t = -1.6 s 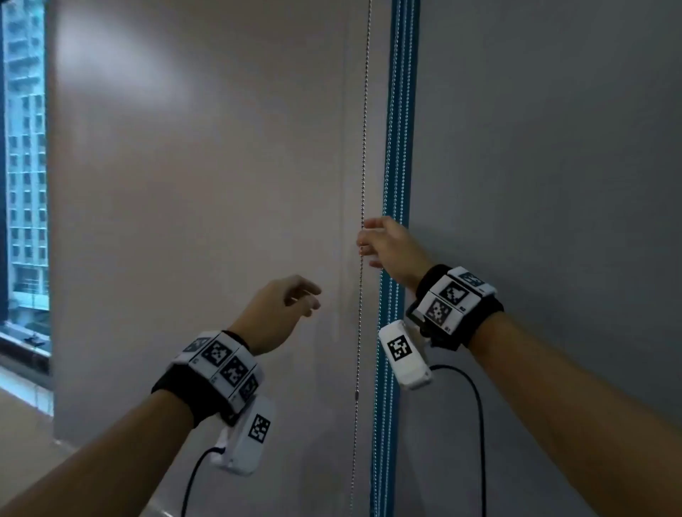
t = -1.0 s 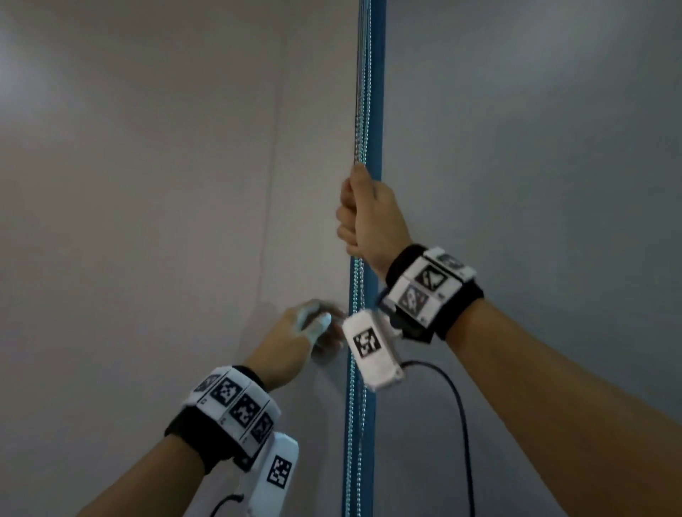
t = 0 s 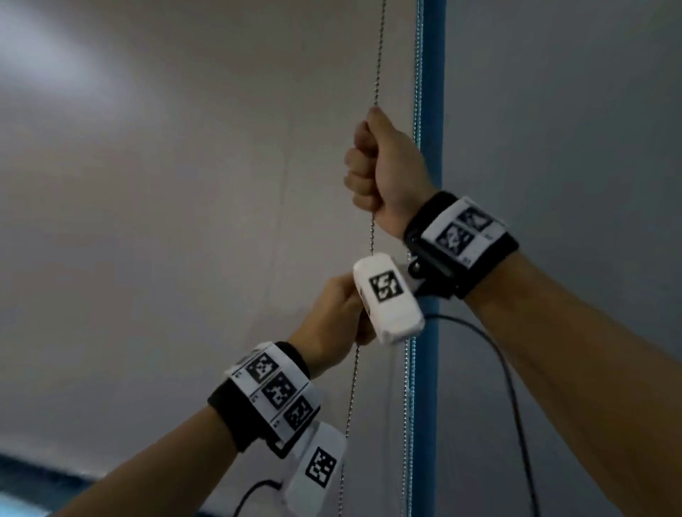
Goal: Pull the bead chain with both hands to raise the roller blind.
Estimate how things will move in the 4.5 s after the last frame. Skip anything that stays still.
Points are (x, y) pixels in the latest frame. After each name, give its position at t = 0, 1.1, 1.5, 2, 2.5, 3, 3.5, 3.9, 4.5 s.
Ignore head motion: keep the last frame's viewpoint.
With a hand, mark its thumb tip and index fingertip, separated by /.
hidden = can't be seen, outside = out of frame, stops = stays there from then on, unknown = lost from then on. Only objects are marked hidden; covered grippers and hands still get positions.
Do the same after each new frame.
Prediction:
metal bead chain: (372, 235) (373, 213) (361, 204) (357, 91) outside outside outside outside outside
beige roller blind: (202, 235) (235, 93) (241, 39) outside outside outside outside outside outside
left hand: (370, 283)/(385, 306) (345, 246)/(368, 267) (370, 93)/(402, 118) (354, 132)/(365, 162) outside/(373, 14) outside outside outside outside
right hand: (375, 114)/(378, 150) (382, 86)/(381, 131) (350, 233)/(363, 277) outside outside/(355, 26) outside outside outside outside

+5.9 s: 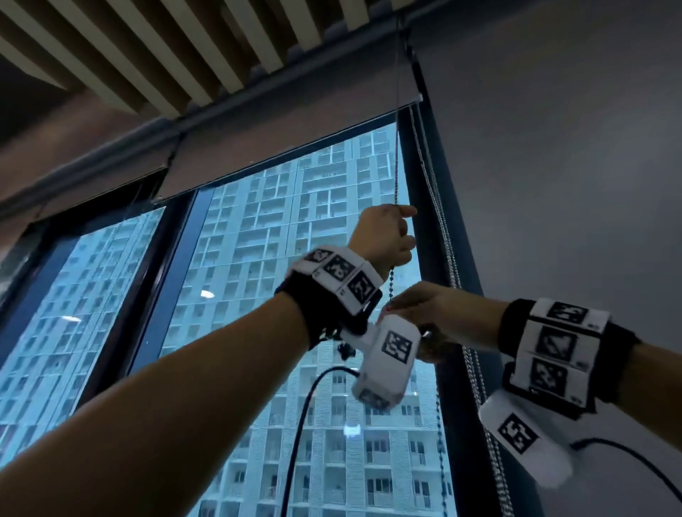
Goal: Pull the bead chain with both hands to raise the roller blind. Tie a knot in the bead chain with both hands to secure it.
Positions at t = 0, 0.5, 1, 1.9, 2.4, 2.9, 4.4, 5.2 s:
metal bead chain: (392, 277) (433, 255) (398, 245) (402, 270) (372, 344) (426, 359) (402, 316) (422, 320)
beige roller blind: (293, 119) (287, 114) (293, 102) (293, 103) (256, 154) hidden hidden hidden
left hand: (399, 227)/(413, 218) (426, 283)/(443, 294) (400, 212)/(425, 230) (412, 250)/(422, 266) (377, 306)/(394, 319) (397, 364)/(412, 375) (379, 259)/(431, 313) (414, 335)/(440, 341)
right hand: (387, 314)/(390, 338) (420, 181)/(415, 186) (391, 249)/(399, 275) (394, 286)/(409, 318) (474, 354)/(474, 349) (404, 323)/(396, 331) (389, 313)/(392, 308) (420, 324)/(415, 335)

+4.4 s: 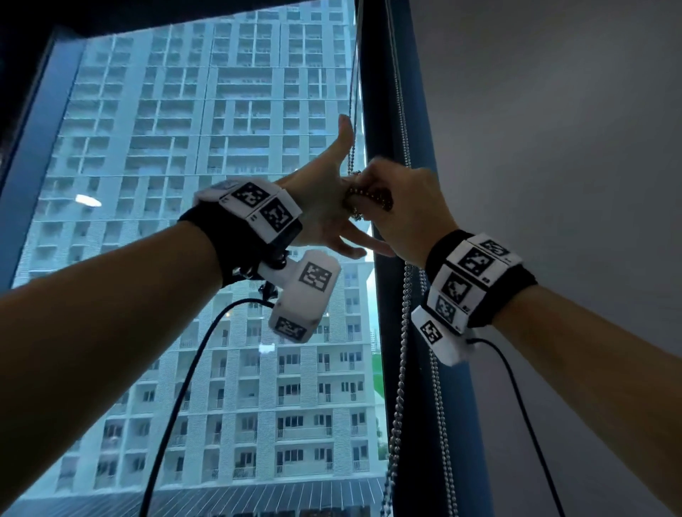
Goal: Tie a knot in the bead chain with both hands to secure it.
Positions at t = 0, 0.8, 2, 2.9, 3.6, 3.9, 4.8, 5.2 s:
metal bead chain: (368, 197) (388, 206) (368, 210) (358, 197) (352, 191) (344, 195) (367, 201) (372, 210)
left hand: (352, 115)/(398, 199) (377, 223)/(404, 229) (377, 196)/(390, 174) (367, 191)/(379, 161) (359, 191)/(382, 161) (352, 185)/(366, 177) (361, 200)/(384, 202) (375, 203)/(396, 214)
right hand: (353, 193)/(357, 188) (384, 212)/(378, 222) (372, 200)/(368, 192) (368, 188)/(368, 192) (364, 186)/(359, 189) (346, 201)/(344, 189) (365, 187)/(372, 183) (377, 201)/(403, 184)

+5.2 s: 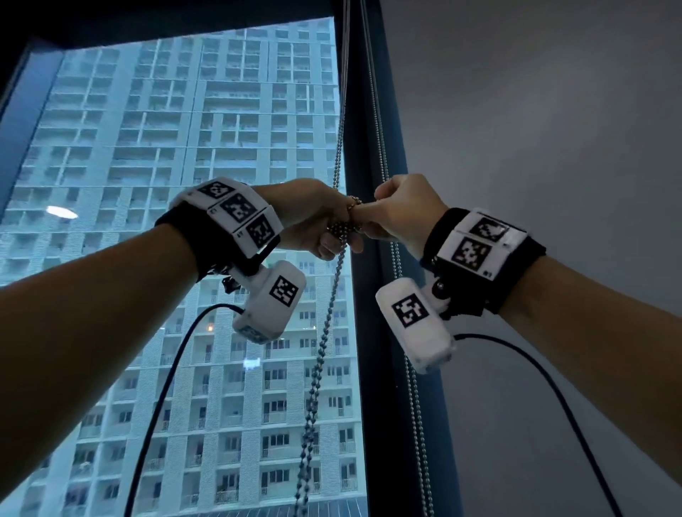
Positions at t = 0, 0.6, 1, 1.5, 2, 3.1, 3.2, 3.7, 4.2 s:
metal bead chain: (343, 228) (348, 226) (350, 223) (337, 223) (344, 219) (300, 225) (282, 230) (311, 261) (299, 247)
left hand: (345, 221)/(367, 232) (356, 220)/(373, 227) (351, 223)/(379, 219) (340, 220)/(361, 207) (339, 213)/(360, 218) (301, 231)/(308, 236) (285, 201)/(300, 233) (342, 215)/(325, 258) (311, 251)/(310, 269)
right hand: (348, 219)/(373, 203) (356, 220)/(375, 205) (358, 230)/(368, 211) (373, 229)/(374, 224) (433, 180)/(400, 183) (480, 229)/(486, 195) (488, 253)/(484, 260) (323, 221)/(323, 239) (431, 246)/(421, 257)

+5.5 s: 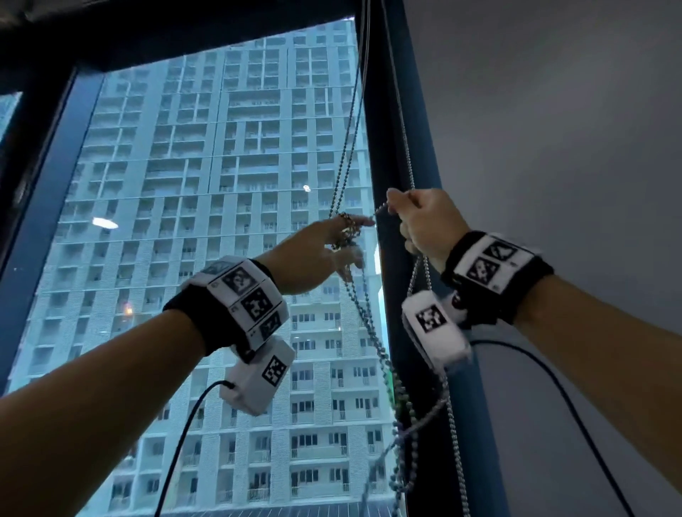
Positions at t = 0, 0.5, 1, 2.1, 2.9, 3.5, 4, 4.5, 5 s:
metal bead chain: (350, 232) (335, 228) (327, 244) (321, 252) (359, 305) (367, 492) (398, 375) (404, 390) (429, 373)
left hand: (365, 247)/(378, 221) (357, 243)/(365, 201) (330, 196)/(362, 202) (313, 171)/(361, 205) (314, 248)/(323, 241) (319, 486)/(355, 459) (353, 294)/(440, 332) (362, 300)/(435, 347) (417, 336)/(469, 366)
right hand: (388, 191)/(394, 220) (441, 145)/(434, 169) (314, 256)/(312, 281) (318, 269)/(319, 297) (341, 330)/(346, 357) outside (372, 392)/(391, 439) (387, 387)/(378, 377) (411, 351)/(420, 357)

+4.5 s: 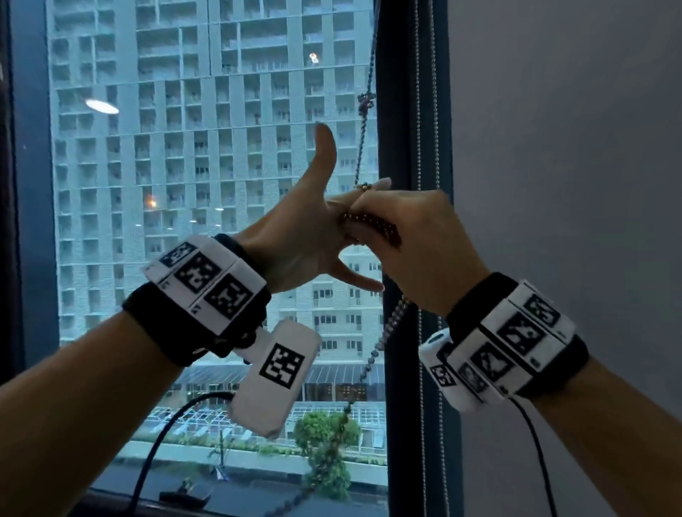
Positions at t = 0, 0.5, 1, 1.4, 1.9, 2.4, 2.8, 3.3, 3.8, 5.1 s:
metal bead chain: (368, 222) (395, 211) (392, 224) (379, 232) (347, 222) (342, 201) (338, 194) (363, 273) (364, 293) (349, 329)
left hand: (324, 128)/(405, 189) (376, 164)/(431, 202) (381, 231)/(411, 194) (378, 218)/(395, 184) (374, 221)/(366, 175) (329, 207)/(338, 167) (287, 206)/(298, 181) (343, 267)/(346, 245) (364, 315)/(366, 322) (318, 365)/(369, 341)
right hand: (351, 218)/(344, 211) (382, 195)/(392, 202) (374, 219)/(381, 233) (389, 229)/(378, 231) (369, 231)/(366, 249) (380, 170)/(389, 189) (433, 172)/(445, 188) (366, 310)/(380, 332) (374, 334)/(379, 356) (343, 386)/(356, 414)

